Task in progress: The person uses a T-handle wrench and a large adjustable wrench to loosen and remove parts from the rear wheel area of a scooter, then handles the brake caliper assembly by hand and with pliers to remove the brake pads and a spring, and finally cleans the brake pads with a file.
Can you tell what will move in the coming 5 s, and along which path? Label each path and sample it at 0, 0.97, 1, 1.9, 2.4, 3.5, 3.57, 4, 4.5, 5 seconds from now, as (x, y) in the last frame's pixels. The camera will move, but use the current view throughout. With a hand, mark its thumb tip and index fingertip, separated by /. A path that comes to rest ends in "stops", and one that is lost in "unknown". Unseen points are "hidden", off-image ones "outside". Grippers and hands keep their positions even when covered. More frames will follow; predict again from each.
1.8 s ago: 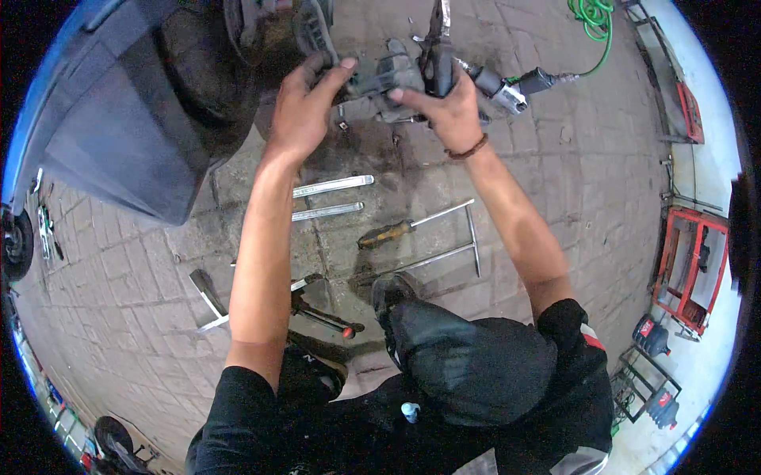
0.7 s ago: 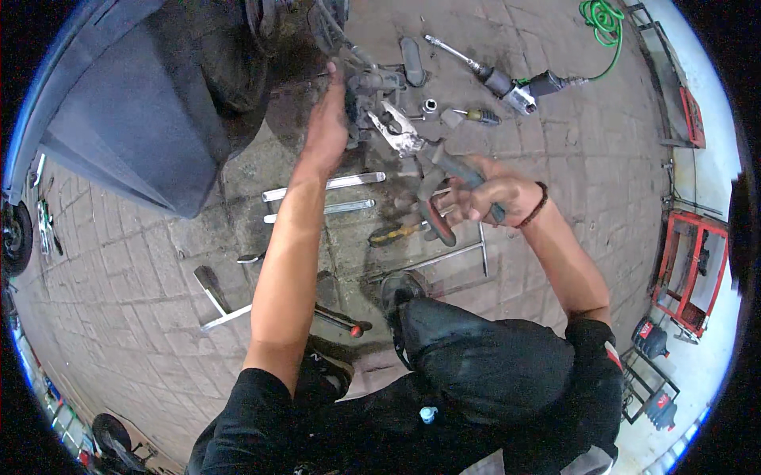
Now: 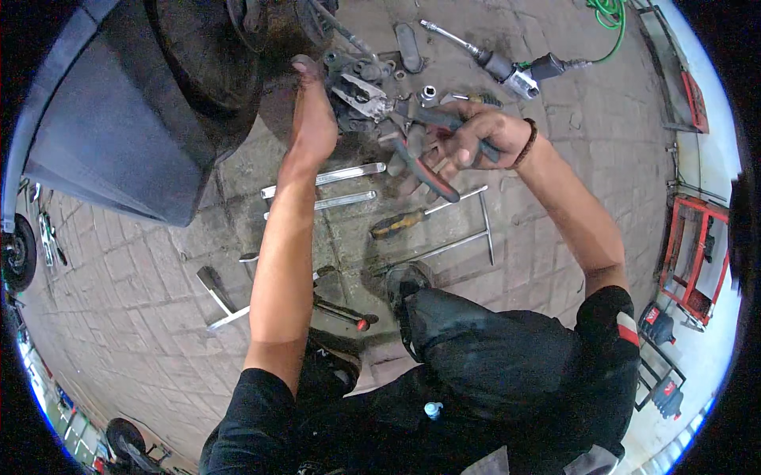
grey brake caliper: (354, 89) (346, 87) (344, 85) (353, 101) (342, 107) (351, 103) stops
pliers with grey and red handles: (402, 119) (393, 135) (396, 143) (510, 199) stops
dark brake pad: hidden hidden hidden (484, 125) (379, 112) (385, 106) stops
left hand: (297, 68)/(320, 54) (303, 65)/(322, 63) (303, 67)/(322, 61) (296, 101)/(343, 80) (366, 137)/(331, 89) (388, 135)/(341, 81) (388, 136)/(342, 81) (387, 137)/(333, 83) (384, 135)/(347, 86) (383, 136)/(336, 83)
right hand: (466, 154)/(427, 127) (418, 188)/(407, 169) (421, 189)/(411, 169) (472, 143)/(476, 115) (365, 125)/(352, 95) (373, 121)/(367, 92) (372, 122)/(366, 92) (376, 124)/(356, 95) (373, 126)/(360, 91) (369, 116)/(363, 94)

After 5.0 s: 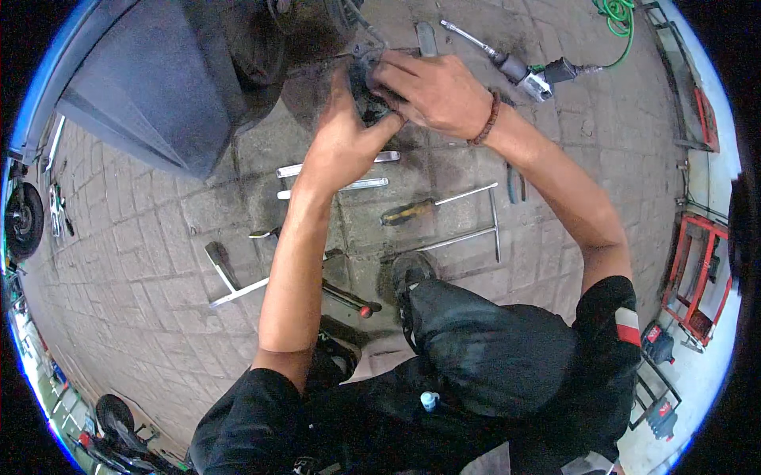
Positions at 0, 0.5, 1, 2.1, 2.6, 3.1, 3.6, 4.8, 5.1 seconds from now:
grey brake caliper: (370, 87) (377, 83) (378, 84) (364, 91) (346, 90) (347, 95) (330, 96) (413, 79) (409, 78)
dark brake pad: (404, 91) (409, 89) (408, 87) (405, 87) (451, 75) (479, 70) (497, 67) (445, 85) (443, 84)
left hand: (397, 117)/(356, 66) (399, 113)/(368, 71) (397, 111)/(366, 70) (371, 113)/(334, 88) (348, 96)/(317, 79) (307, 77)/(327, 67) (286, 72)/(316, 62) (366, 63)/(395, 66) (391, 86)/(392, 82)
right hand: (385, 97)/(381, 77) (392, 103)/(392, 65) (389, 101)/(400, 75) (386, 100)/(387, 79) (437, 92)/(444, 67) (424, 63)/(437, 54) (481, 73)/(488, 64) (409, 100)/(438, 78) (413, 88)/(438, 69)

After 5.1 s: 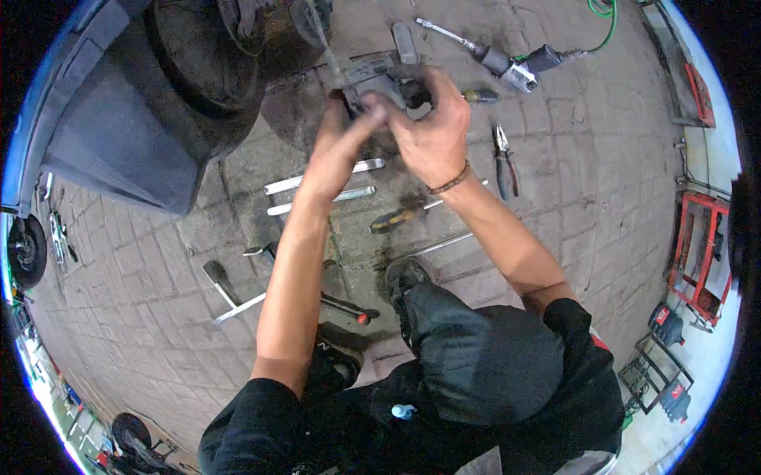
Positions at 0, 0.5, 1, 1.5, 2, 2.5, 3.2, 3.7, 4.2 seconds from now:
grey brake caliper: (375, 89) (366, 89) (364, 93) (367, 99) (356, 102) (373, 73) (351, 63) stops
dark brake pad: (413, 90) (408, 78) (405, 75) (404, 83) (385, 80) hidden hidden (383, 124) hidden
left hand: (358, 98)/(364, 91) (380, 111)/(350, 83) (357, 106)/(343, 94) (353, 108)/(338, 101) (330, 88)/(347, 95) (337, 117)/(317, 110) (226, 149)/(205, 143) (229, 142)/(197, 135) (250, 334)/(249, 333)
right hand: (382, 98)/(407, 74) (383, 91)/(381, 58) (375, 94)/(376, 61) (364, 98)/(373, 60) (347, 109)/(353, 73) (375, 93)/(384, 48) (396, 80)/(392, 55) (380, 134)/(377, 112) (294, 295)/(288, 276)

